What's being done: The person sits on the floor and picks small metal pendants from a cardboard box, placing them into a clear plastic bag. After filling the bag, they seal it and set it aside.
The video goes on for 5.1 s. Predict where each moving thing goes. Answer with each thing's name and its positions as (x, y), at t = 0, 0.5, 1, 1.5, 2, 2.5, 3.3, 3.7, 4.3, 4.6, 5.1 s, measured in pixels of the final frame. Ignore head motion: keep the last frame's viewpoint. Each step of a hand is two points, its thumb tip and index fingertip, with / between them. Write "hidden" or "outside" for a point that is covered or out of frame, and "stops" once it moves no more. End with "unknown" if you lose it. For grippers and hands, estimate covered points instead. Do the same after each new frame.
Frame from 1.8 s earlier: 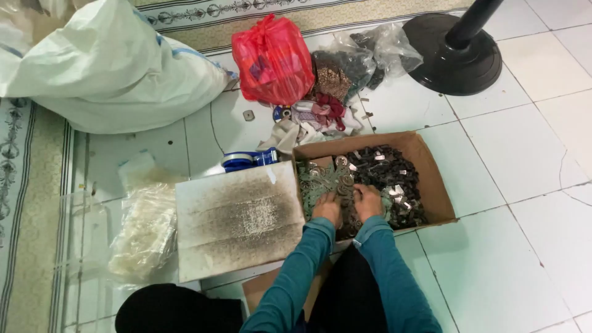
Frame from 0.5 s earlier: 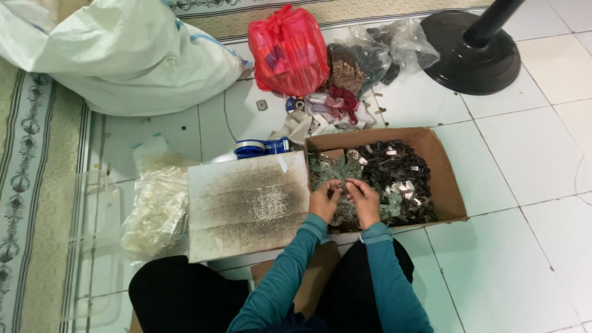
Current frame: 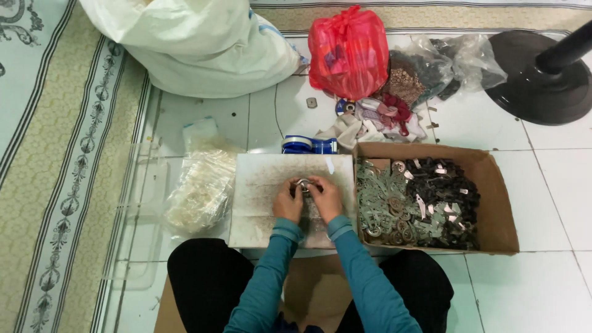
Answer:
round silver metal pendant: hidden hidden hidden hidden hidden (395, 195) (300, 195) (316, 191) (302, 199) stops
left hand: (298, 187)/(297, 181) (298, 188)/(295, 182) (385, 197)/(390, 191) (386, 212)/(387, 200) (384, 194)/(388, 187) (389, 192)/(393, 186) (298, 199)/(292, 197) (313, 192)/(311, 187) (382, 212)/(380, 198) (382, 210)/(380, 198) (384, 201)/(387, 190)
right hand: (308, 182)/(309, 176) (305, 183)/(304, 177) (396, 188)/(396, 182) (395, 206)/(398, 197) (401, 196)/(401, 197) (397, 195)/(400, 189) (302, 197)/(306, 191) (323, 188)/(325, 184) (390, 203)/(396, 192) (390, 201)/(395, 196) (395, 198)/(392, 190)

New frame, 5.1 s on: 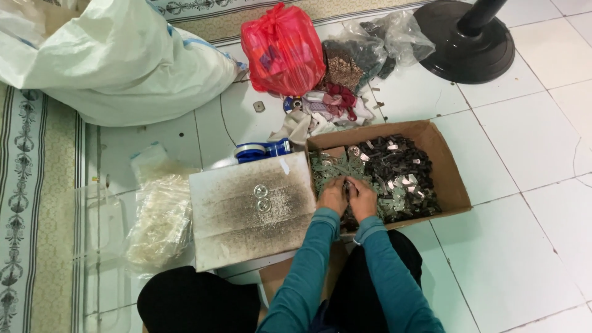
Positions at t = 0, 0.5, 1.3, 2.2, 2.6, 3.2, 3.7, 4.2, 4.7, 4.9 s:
round silver metal pendant: hidden (337, 188) (259, 217) stops
round silver metal pendant: hidden hidden hidden hidden hidden hidden (356, 165) (320, 179) (256, 179) (256, 181)
left hand: (343, 188)/(344, 176) (331, 188)/(335, 178) (260, 220)/(257, 212) (343, 186)/(347, 180) (345, 190)/(348, 178) (342, 181)/(345, 173) (348, 168)/(348, 155) (317, 182)/(319, 174) (254, 183)/(251, 178) (256, 183)/(251, 179)
right hand: (352, 183)/(348, 176) (340, 188)/(343, 181) (263, 214)/(265, 208) (349, 185)/(347, 181) (363, 173)/(364, 171) (355, 157)/(358, 153) (363, 168)/(365, 165) (323, 183)/(324, 178) (258, 181)/(257, 175) (259, 181)/(260, 176)

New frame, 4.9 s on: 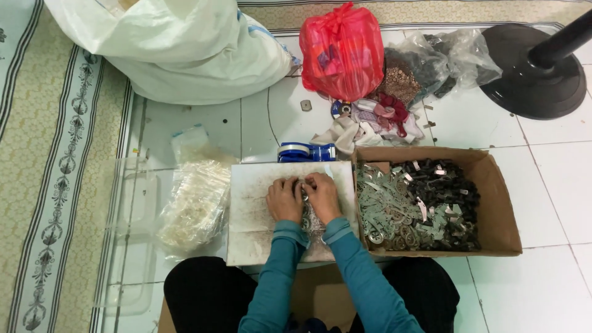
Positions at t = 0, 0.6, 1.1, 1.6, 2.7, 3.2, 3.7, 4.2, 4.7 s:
round silver metal pendant: hidden hidden hidden (398, 193) (302, 225) (299, 230) stops
left hand: (300, 185)/(295, 180) (391, 191)/(396, 184) (387, 198)/(388, 194) (393, 196)/(394, 187) (303, 226)/(299, 224) (298, 231)/(292, 225) (376, 230)/(379, 229) (377, 233)/(377, 233) (377, 219)/(378, 214)
right hand: (303, 184)/(306, 179) (403, 184)/(400, 179) (399, 190)/(406, 186) (405, 195)/(407, 194) (310, 227)/(311, 221) (304, 231)/(305, 222) (388, 226)/(388, 221) (392, 236)/(388, 229) (382, 219)/(384, 213)

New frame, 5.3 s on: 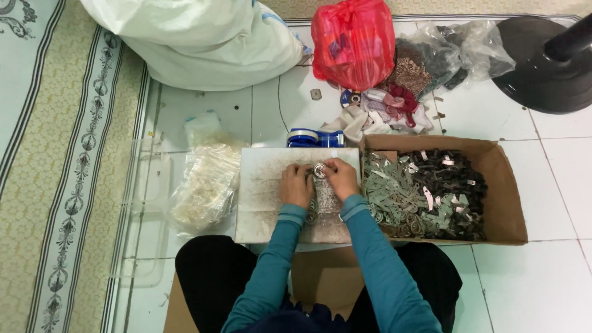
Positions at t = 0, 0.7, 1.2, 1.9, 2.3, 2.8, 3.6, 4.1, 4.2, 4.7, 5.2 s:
round silver metal pendant: hidden hidden hidden (375, 197) (315, 181) stops
round silver metal pendant: hidden hidden hidden hidden hidden hidden hidden (390, 210) (390, 206) (327, 198) (314, 195)
left hand: (310, 176)/(309, 169) (367, 191)/(369, 185) (380, 221)/(380, 223) (376, 198)/(377, 191) (314, 184)/(312, 179) (313, 183)/(311, 178) (375, 218)/(373, 222) (379, 209)/(379, 212) (388, 205)/(384, 205) (322, 197)/(320, 193) (309, 194)/(306, 189)
right hand: (322, 170)/(323, 164) (386, 182)/(388, 178) (399, 225)/(393, 220) (383, 198)/(384, 194) (323, 181)/(323, 176) (323, 177)/(325, 175) (396, 220)/(391, 213) (394, 213)/(395, 209) (396, 208)/(396, 205) (328, 194)/(330, 190) (315, 189)/(319, 186)

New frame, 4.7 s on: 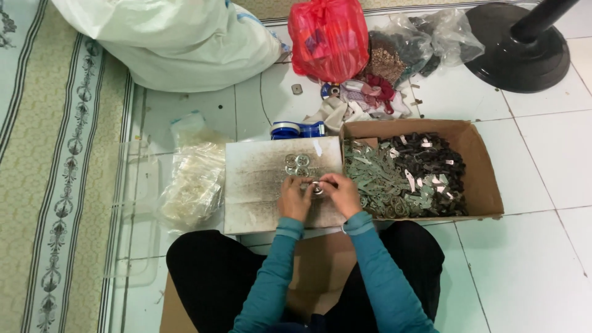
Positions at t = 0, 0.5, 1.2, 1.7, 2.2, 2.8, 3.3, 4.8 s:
round silver metal pendant: (317, 187) (305, 186) stops
round silver metal pendant: hidden hidden hidden hidden (373, 192) (361, 190) (308, 196) hidden
round silver metal pendant: hidden hidden hidden hidden hidden (348, 190) hidden (289, 206)
left hand: (312, 186)/(310, 182) (300, 185)/(296, 180) (362, 203)/(360, 207) (360, 201)/(360, 203) (364, 184)/(362, 184) (354, 187)/(350, 185) (300, 200)/(296, 198) (278, 210)/(281, 207)
right hand: (318, 183)/(320, 179) (306, 180)/(309, 177) (377, 203)/(373, 205) (376, 201)/(373, 198) (377, 193)/(378, 188) (364, 186)/(365, 183) (310, 190)/(311, 188) (286, 194)/(287, 192)

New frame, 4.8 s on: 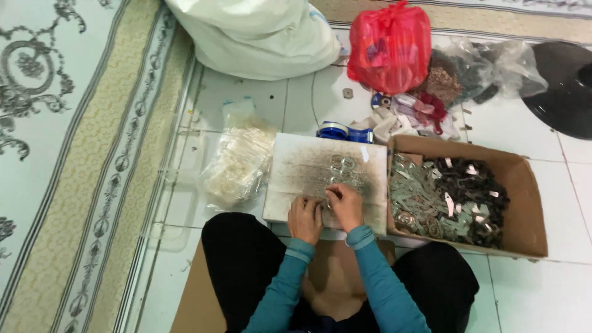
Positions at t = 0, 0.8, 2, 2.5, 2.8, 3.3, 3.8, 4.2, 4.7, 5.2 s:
round silver metal pendant: (327, 203) (344, 213) stops
small clear plastic bag: hidden hidden (240, 177) (241, 180) (251, 180) (297, 194) (335, 198) (332, 187) (292, 224) (313, 220)
left hand: (317, 205)/(320, 203) (233, 192)/(233, 181) (223, 180)/(218, 175) (231, 178)/(228, 182) (243, 168)/(242, 173) (284, 178)/(282, 175) (314, 212)/(320, 184) (285, 202)/(287, 198) (296, 203)/(288, 175) (307, 206)/(307, 189)
right hand: (327, 192)/(328, 190) (255, 187)/(251, 185) (257, 188)/(254, 189) (259, 190)/(253, 183) (258, 196)/(260, 173) (313, 196)/(313, 192) (360, 185)/(355, 181) (384, 164)/(384, 160) (285, 232)/(308, 192) (336, 190)/(347, 166)

